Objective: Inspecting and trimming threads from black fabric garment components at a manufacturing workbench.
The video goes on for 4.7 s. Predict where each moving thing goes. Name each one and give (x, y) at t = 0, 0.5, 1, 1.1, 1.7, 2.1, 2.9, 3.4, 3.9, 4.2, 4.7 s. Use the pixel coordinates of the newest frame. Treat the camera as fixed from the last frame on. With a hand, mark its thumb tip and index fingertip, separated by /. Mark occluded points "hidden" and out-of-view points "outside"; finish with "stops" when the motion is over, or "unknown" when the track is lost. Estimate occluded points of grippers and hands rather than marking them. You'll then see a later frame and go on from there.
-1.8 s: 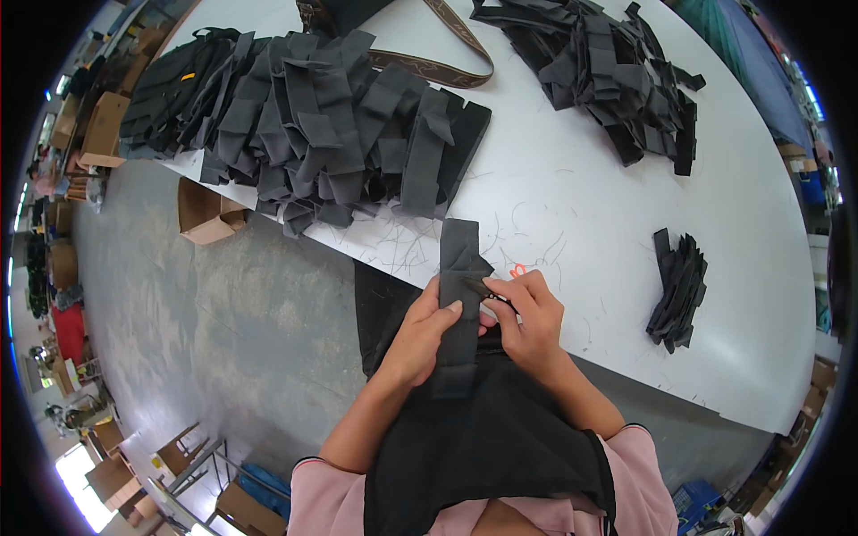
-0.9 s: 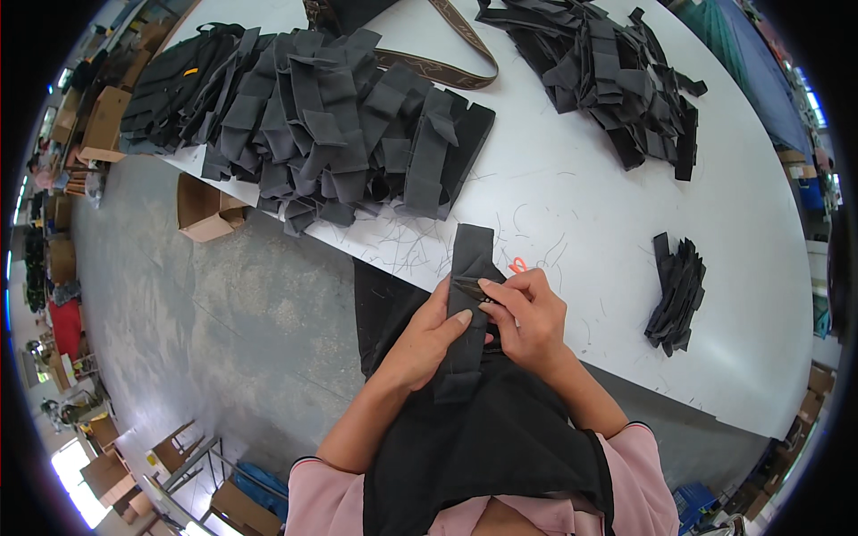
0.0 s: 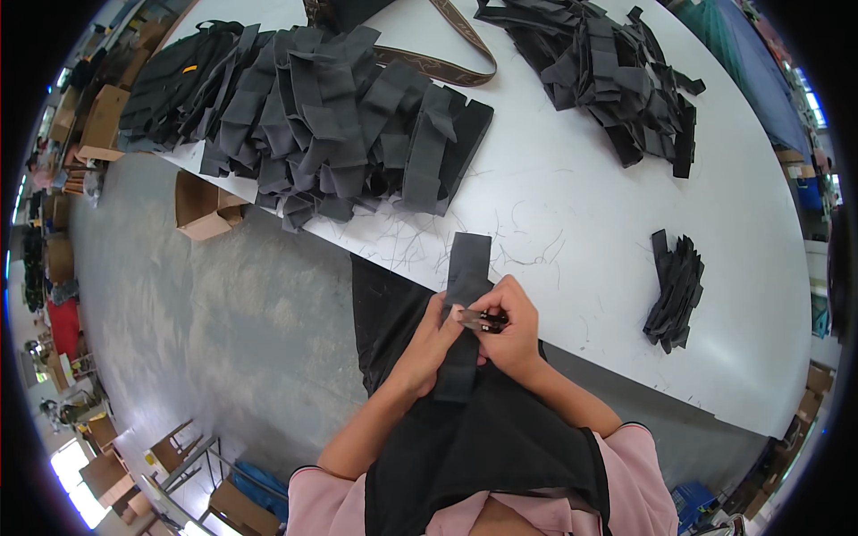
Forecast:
dark gray fabric strap with loop: (464, 311) (463, 304) (455, 300) (455, 300) (463, 301) (460, 299) (459, 297) (426, 278) (425, 278) (427, 278) (418, 277)
thread snips with orange cord: (485, 320) (509, 274) (501, 286) (499, 283) (503, 286) (487, 287) (499, 282) (479, 304) (461, 303) (467, 306) (456, 305)
left hand: (460, 303)/(465, 294) (462, 310)/(466, 290) (455, 306)/(457, 281) (456, 307)/(458, 282) (463, 311)/(459, 273) (465, 314)/(450, 271) (459, 313)/(441, 272) (418, 276)/(439, 262) (418, 283)/(432, 254) (420, 286)/(434, 257) (423, 295)/(422, 257)
right hand: (465, 315)/(479, 309) (491, 280)/(496, 264) (500, 289)/(506, 271) (498, 288)/(505, 270) (500, 285)/(501, 270) (493, 291)/(486, 270) (494, 289)/(493, 271) (478, 308)/(478, 290) (464, 312)/(463, 290) (470, 315)/(470, 291) (461, 316)/(463, 292)

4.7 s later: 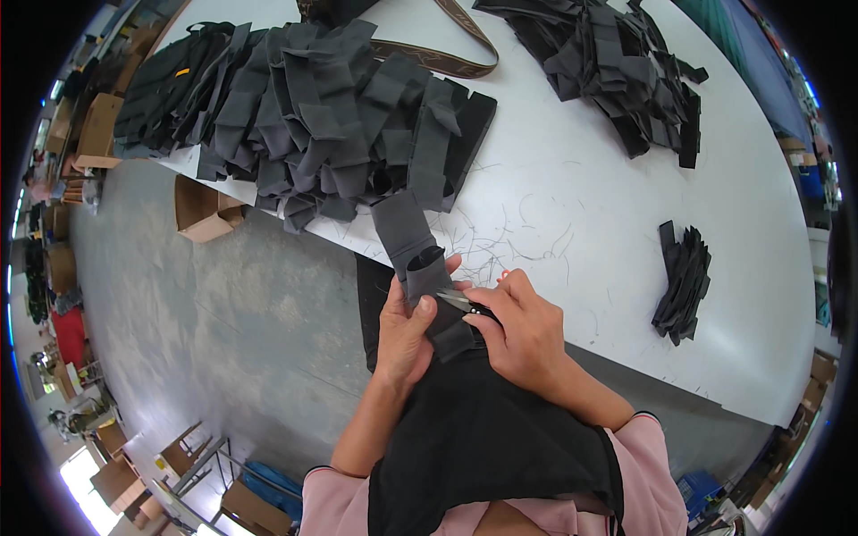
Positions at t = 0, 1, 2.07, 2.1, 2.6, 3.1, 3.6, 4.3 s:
dark gray fabric strap with loop: (428, 277) (428, 280) (450, 311) (451, 311) (450, 320) (448, 298) (406, 261) (414, 258)
thread snips with orange cord: (468, 306) (471, 311) (469, 315) (469, 315) (468, 322) (489, 313) (481, 337) (477, 343)
left hand: (435, 296)/(431, 256) (434, 302)/(432, 260) (453, 325)/(459, 309) (454, 327)/(459, 311) (458, 333)/(465, 316) (447, 315)/(452, 293) (402, 249)/(410, 240) (406, 242)/(419, 233)
right hand: (473, 316)/(475, 292) (476, 320)/(479, 301) (477, 322)/(471, 303) (477, 322)/(470, 304) (477, 323)/(470, 307) (491, 324)/(485, 306) (482, 344)/(479, 326) (481, 348)/(478, 332)

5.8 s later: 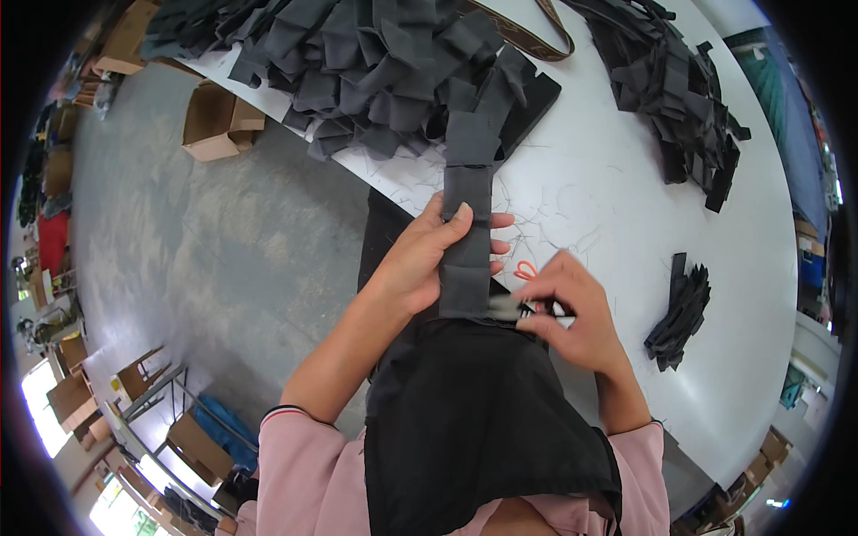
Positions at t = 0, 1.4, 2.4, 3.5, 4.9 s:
dark gray fabric strap with loop: (468, 220) (447, 189) (461, 207) (465, 212) (454, 219)
thread snips with orange cord: (527, 308) (523, 303) (501, 323) (491, 290) (480, 302)
left hand: (470, 201)/(485, 195) (422, 169)/(453, 164) (456, 175)/(464, 176) (464, 190)/(468, 181) (442, 186)/(456, 191)
right hand: (514, 328)/(511, 297) (511, 312)/(516, 290) (489, 325)/(494, 304) (496, 300)/(505, 281) (463, 306)/(473, 288)

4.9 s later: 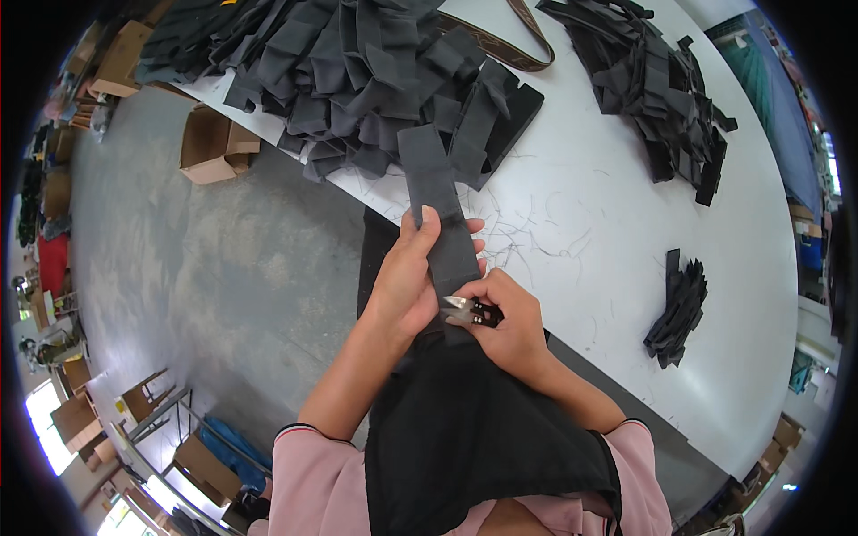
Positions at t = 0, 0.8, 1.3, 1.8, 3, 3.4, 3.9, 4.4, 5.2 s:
dark gray fabric strap with loop: (444, 233) (437, 225) (468, 263) (486, 286) (462, 293) (463, 292) (465, 291) (452, 284) (457, 275)
thread snips with orange cord: (473, 311) (597, 293) (500, 252) (558, 214) (529, 292) (516, 291) (512, 289) (517, 298) (517, 275)
left hand: (430, 203)/(444, 206) (424, 204)/(433, 199) (464, 266)/(469, 231) (487, 301)/(463, 269) (475, 291)/(469, 275) (478, 298)/(473, 280) (481, 300)/(476, 280) (452, 238)/(436, 261) (462, 278)/(458, 273)
right hand: (457, 315)/(466, 297) (542, 279)/(545, 278) (508, 257)/(495, 227) (532, 211)/(524, 223) (521, 299)/(527, 280) (513, 297)/(518, 275) (508, 295)/(516, 274) (494, 313)/(507, 285) (498, 285)/(506, 272)

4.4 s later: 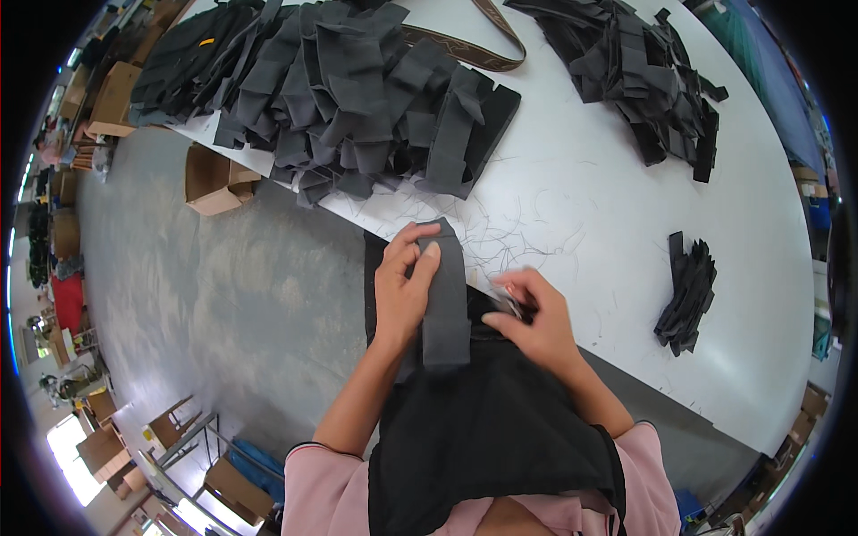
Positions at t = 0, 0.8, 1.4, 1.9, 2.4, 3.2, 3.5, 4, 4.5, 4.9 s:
dark gray fabric strap with loop: (444, 295) (446, 287) (450, 285) (455, 287) (452, 287) (465, 301) (460, 292) (452, 297) stops
thread snips with orange cord: (508, 303) (504, 281) (491, 294) (509, 296) (485, 294) (498, 299) (500, 256) (497, 324) (495, 327) (507, 327)
left hand: (439, 250)/(427, 274) (451, 289)/(447, 284) (453, 286)/(457, 279) (457, 289)/(460, 285) (465, 294)/(460, 293) (462, 288)/(464, 299) (461, 277)/(475, 285) (447, 273)/(454, 287) (450, 277)/(454, 295) (452, 278)/(457, 295)
right hand: (486, 320)/(496, 291) (486, 293)/(492, 279) (493, 303)/(498, 280) (503, 299)/(509, 279) (490, 301)/(492, 281) (486, 297)/(487, 274) (484, 267)/(489, 258) (495, 330)/(499, 308) (496, 333)/(499, 312) (504, 331)/(513, 316)

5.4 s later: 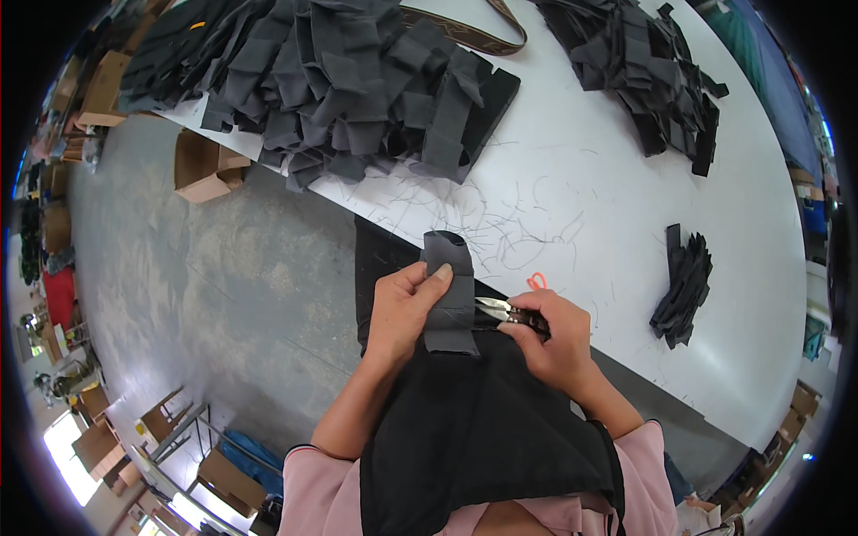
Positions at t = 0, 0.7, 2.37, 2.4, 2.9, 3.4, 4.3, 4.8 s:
thread snips with orange cord: (511, 314) (505, 316) (473, 323) (473, 323) (489, 322) (486, 322) (479, 325) (494, 317)
left hand: (450, 266)/(455, 283) (437, 261)/(446, 273) (441, 266)/(430, 300) (440, 266)/(428, 302) stops
right hand: (503, 321)/(516, 303) (497, 321)/(509, 299) (480, 330)/(480, 313) (480, 330)/(479, 313) (482, 329)/(485, 310) (479, 331)/(485, 311) (475, 331)/(478, 310) (493, 324)/(498, 304)

